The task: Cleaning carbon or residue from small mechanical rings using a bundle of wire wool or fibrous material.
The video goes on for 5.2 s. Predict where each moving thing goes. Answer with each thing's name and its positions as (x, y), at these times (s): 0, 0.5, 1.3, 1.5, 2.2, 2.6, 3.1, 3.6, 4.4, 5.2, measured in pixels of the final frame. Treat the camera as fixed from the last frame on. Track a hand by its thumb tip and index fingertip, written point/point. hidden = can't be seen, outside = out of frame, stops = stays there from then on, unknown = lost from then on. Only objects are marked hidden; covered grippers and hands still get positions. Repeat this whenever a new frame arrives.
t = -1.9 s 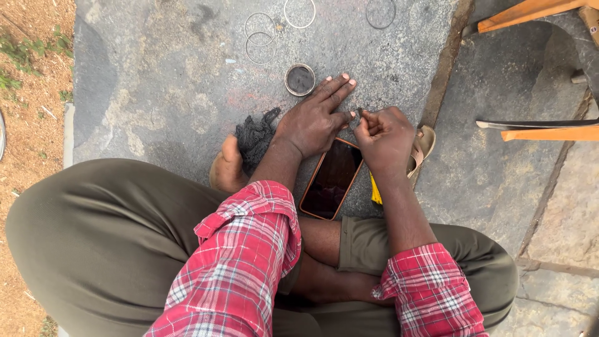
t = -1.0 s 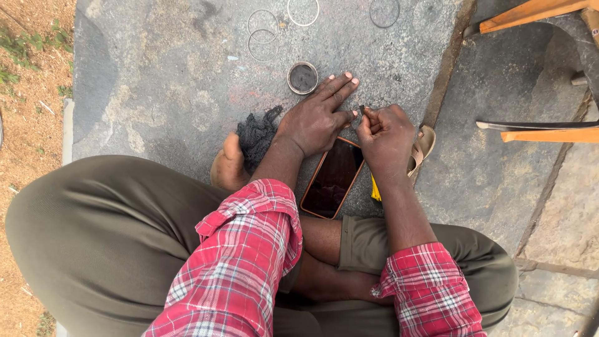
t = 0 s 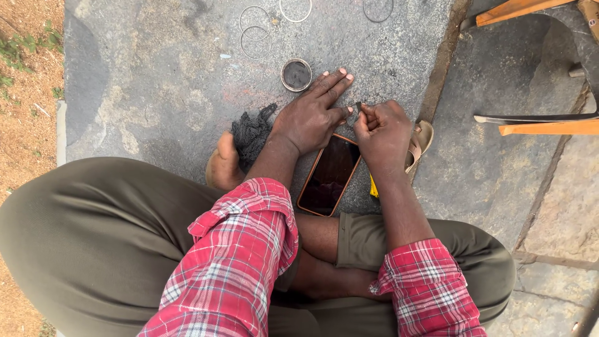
small piece of sandpaper: (358, 107) (359, 110) (358, 106) (363, 108) (361, 110) (361, 107) (364, 110) (362, 106) (365, 108) (395, 116)
right hand: (362, 113)/(364, 116) (362, 119)/(364, 118) (360, 113)/(364, 117) (364, 118)/(366, 114) (362, 118)/(365, 114) (363, 115)/(364, 111) (367, 118)/(369, 114) (363, 114)/(366, 110) (367, 116)/(369, 112) (399, 119)/(400, 114)

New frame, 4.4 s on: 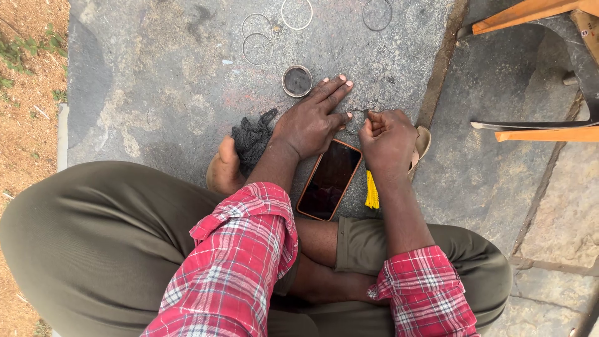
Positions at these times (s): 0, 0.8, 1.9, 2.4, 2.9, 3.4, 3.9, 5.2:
small piece of sandpaper: (366, 114) (396, 122) (386, 114) (383, 109) (376, 114) (373, 115) stops
thin dark metal ring: (355, 123) (355, 123) (367, 123) (364, 120) (365, 124) stops
left hand: (341, 126)/(349, 120) (342, 128)/(351, 120) (355, 132)/(373, 105) (366, 141)/(369, 110) (360, 135)/(365, 111) (358, 142)/(364, 116) (358, 142)/(362, 117) (360, 142)/(356, 122)
right hand: (367, 122)/(370, 118) (400, 126)/(401, 121) (390, 118)/(392, 113) (383, 120)/(389, 107) (376, 124)/(382, 110) (372, 124)/(375, 112) (370, 124)/(376, 112) (372, 124)/(375, 118)

